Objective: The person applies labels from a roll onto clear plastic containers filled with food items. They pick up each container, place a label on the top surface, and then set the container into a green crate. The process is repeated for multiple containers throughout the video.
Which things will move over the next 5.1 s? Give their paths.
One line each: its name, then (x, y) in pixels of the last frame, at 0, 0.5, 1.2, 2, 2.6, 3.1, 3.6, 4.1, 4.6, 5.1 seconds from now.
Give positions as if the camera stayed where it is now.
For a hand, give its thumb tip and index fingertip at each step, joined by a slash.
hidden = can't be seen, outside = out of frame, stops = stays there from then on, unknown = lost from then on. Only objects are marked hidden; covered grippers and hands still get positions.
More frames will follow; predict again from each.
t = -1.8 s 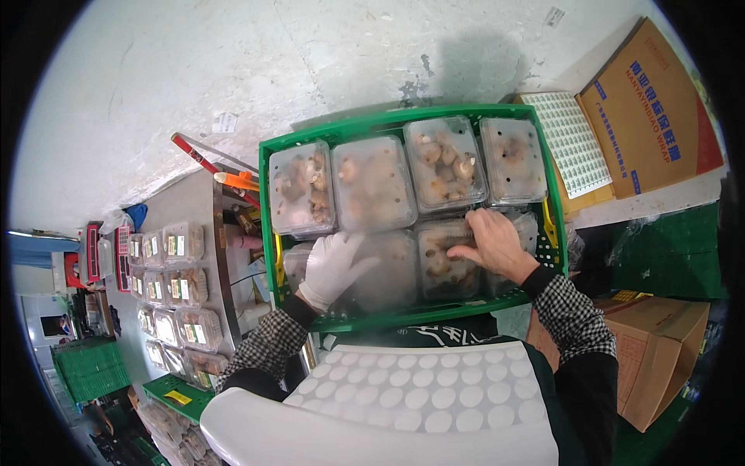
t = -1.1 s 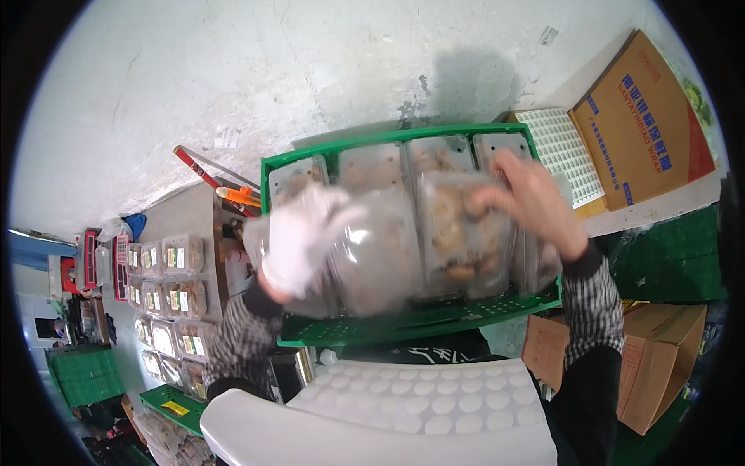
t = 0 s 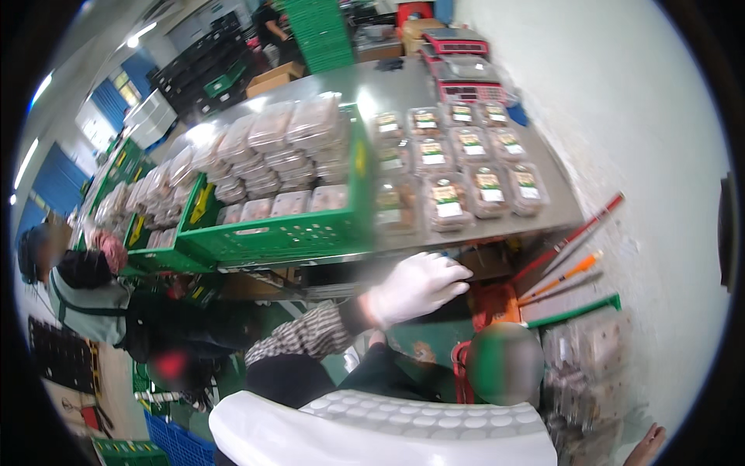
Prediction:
sheet of round stickers: (396, 429) (396, 429) (173, 417) (155, 422) (138, 407) (134, 400) (128, 396) (127, 386) (120, 384) (117, 385)
left hand: (466, 291)/(470, 277) (189, 237)/(232, 218) (151, 434)/(156, 429) (149, 431)/(150, 430) (136, 416)/(136, 415) (128, 402)/(129, 400) (119, 392)/(119, 391) (118, 383)/(118, 381) (114, 382)/(115, 380) (105, 383)/(106, 381)
right hand: (652, 429)/(653, 431) (368, 302)/(390, 256) (180, 379)/(184, 374) (149, 401)/(151, 394) (134, 388)/(136, 387) (133, 380)/(135, 382) (129, 377)/(132, 378) (128, 371)/(131, 371) (119, 365)/(120, 361) (79, 340)/(80, 335)

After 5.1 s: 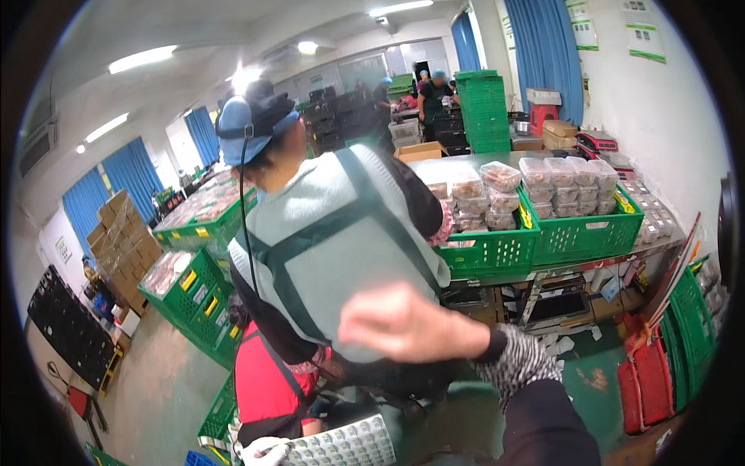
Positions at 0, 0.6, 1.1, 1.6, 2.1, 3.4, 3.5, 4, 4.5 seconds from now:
sheet of round stickers: (340, 449) (337, 462) outside outside (362, 451) (347, 428) (347, 426) (351, 418) (349, 417)
left hand: (286, 446)/(285, 441) outside/(295, 460) outside/(305, 465) (307, 465)/(308, 460) (321, 447)/(322, 443) (311, 427)/(312, 423) (311, 423)/(313, 420) (313, 417)/(313, 414) (312, 413)/(313, 411)
right hand: (358, 331)/(357, 317) (377, 434)/(370, 423) (379, 436)/(380, 435) (382, 435)/(385, 434) (400, 417)/(407, 419) (385, 400)/(394, 403) (386, 399)/(394, 403) (389, 391)/(395, 393) (386, 389)/(393, 392)

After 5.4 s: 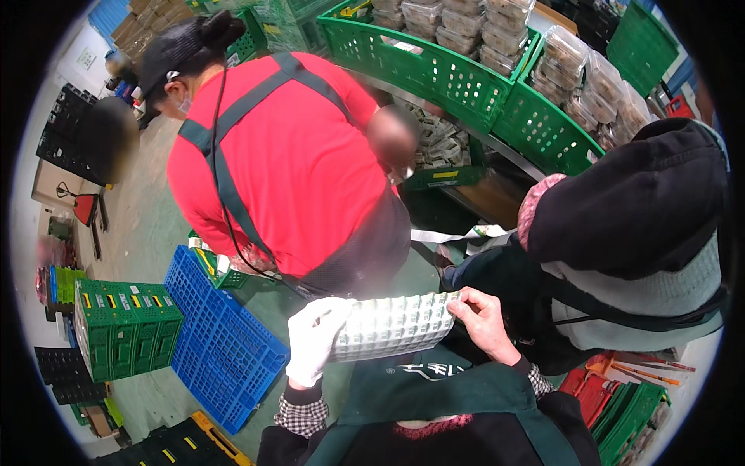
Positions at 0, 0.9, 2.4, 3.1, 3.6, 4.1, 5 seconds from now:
sheet of round stickers: (391, 326) (415, 331) (446, 255) (416, 111) (394, 54) (393, 54) (336, 34)
left hand: (347, 313)/(346, 304) (373, 322)/(376, 315) (405, 236)/(406, 231) (379, 85)/(378, 83) (382, 38)/(382, 40) (384, 37)/(383, 40) (298, 6)/(301, 9)
right hand: (450, 304)/(455, 310) (469, 315)/(471, 319) (505, 229)/(508, 248) (469, 114)/(475, 133) (440, 52)/(440, 50) (432, 66)/(431, 54) (495, 101)/(505, 111)

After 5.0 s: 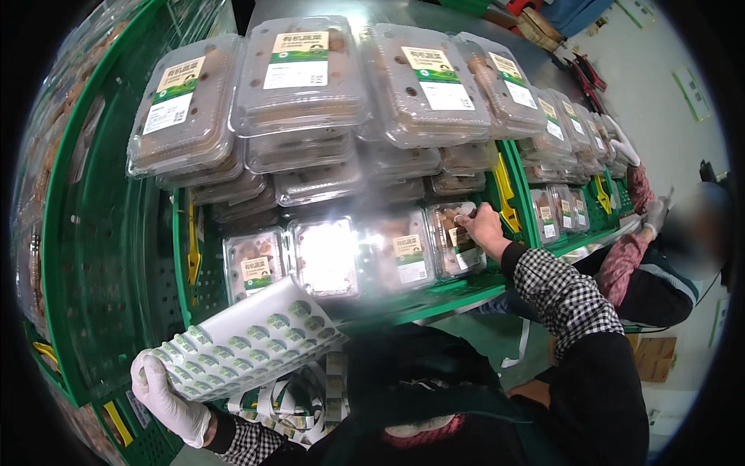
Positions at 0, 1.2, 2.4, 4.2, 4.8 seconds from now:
sheet of round stickers: (247, 344) (234, 377) (325, 345) (476, 249) (454, 252)
left hand: (146, 358)/(152, 352) (159, 404)/(162, 400) (261, 351)/(254, 334) (522, 178)/(512, 173) (485, 179)/(469, 174)
right hand: (456, 216)/(470, 219) (341, 239)/(338, 231) (344, 332)/(354, 311) (498, 62)/(508, 64) (435, 48)/(444, 47)

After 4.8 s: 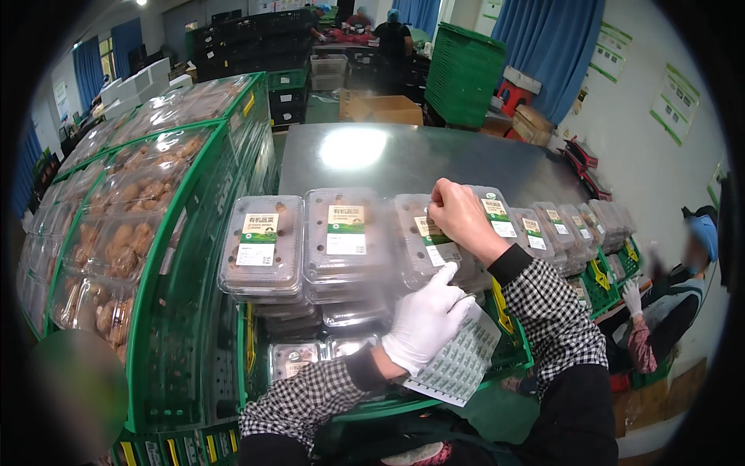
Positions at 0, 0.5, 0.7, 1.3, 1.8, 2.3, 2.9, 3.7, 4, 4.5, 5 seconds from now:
sheet of round stickers: (456, 355) (416, 343) (393, 322) (399, 325) (343, 328) (334, 349) (386, 428) outside stops
pair of labelled clear mushroom boxes: (305, 241) (305, 241) (305, 241) (305, 241) (305, 241) (305, 241) (305, 241) (305, 241) (314, 245) (344, 362) (324, 369)
pair of labelled clear mushroom boxes: (454, 233) (454, 233) (454, 233) (454, 233) (454, 233) (454, 233) (454, 233) (458, 236) (457, 240) (465, 339) (438, 353)
left hand: (470, 303)/(460, 300) (418, 297)/(410, 292) (387, 291)/(379, 285) (374, 299)/(366, 290) (302, 296)/(295, 297) (296, 331)/(293, 321) (311, 454)/(295, 442) (278, 218)/(283, 195) (327, 198)/(307, 195) (351, 329)/(334, 313) (329, 338)/(312, 335)
right hand: (436, 202)/(442, 199) (374, 175)/(375, 173) (363, 179)/(362, 178) (318, 165)/(315, 166) (284, 181)/(281, 181) (321, 266)/(317, 256) (439, 179)/(438, 178) (425, 191)/(438, 200) (427, 189)/(444, 187) (443, 336)/(471, 314) (413, 333)/(426, 327)

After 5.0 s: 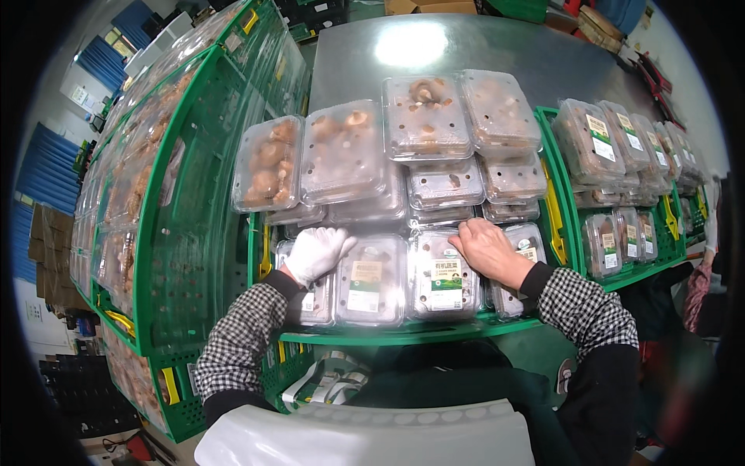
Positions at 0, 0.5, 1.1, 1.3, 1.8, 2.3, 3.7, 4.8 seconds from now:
sheet of round stickers: (372, 437) (372, 437) (372, 437) (372, 437) (514, 407) (626, 300) (578, 279) (608, 262)
pair of unlabelled clear mushroom boxes: (311, 157) (322, 156) (336, 282) (335, 269) (359, 274) stops
pair of unlabelled clear mushroom boxes: (461, 115) (458, 118) (475, 270) (473, 256) (511, 259) stops
left hand: (354, 244)/(336, 241) (323, 154)/(318, 129) (343, 264)/(329, 227) (341, 248)/(329, 218) (504, 450)/(534, 414) (644, 272)/(641, 264) (594, 222)/(589, 227) (627, 232)/(615, 217)
right hand: (451, 243)/(467, 237) (455, 130)/(454, 104) (456, 271)/(458, 234) (450, 256)/(452, 222) (665, 414)/(673, 400) (668, 286)/(674, 268) (639, 224)/(642, 228) (657, 234)/(649, 230)

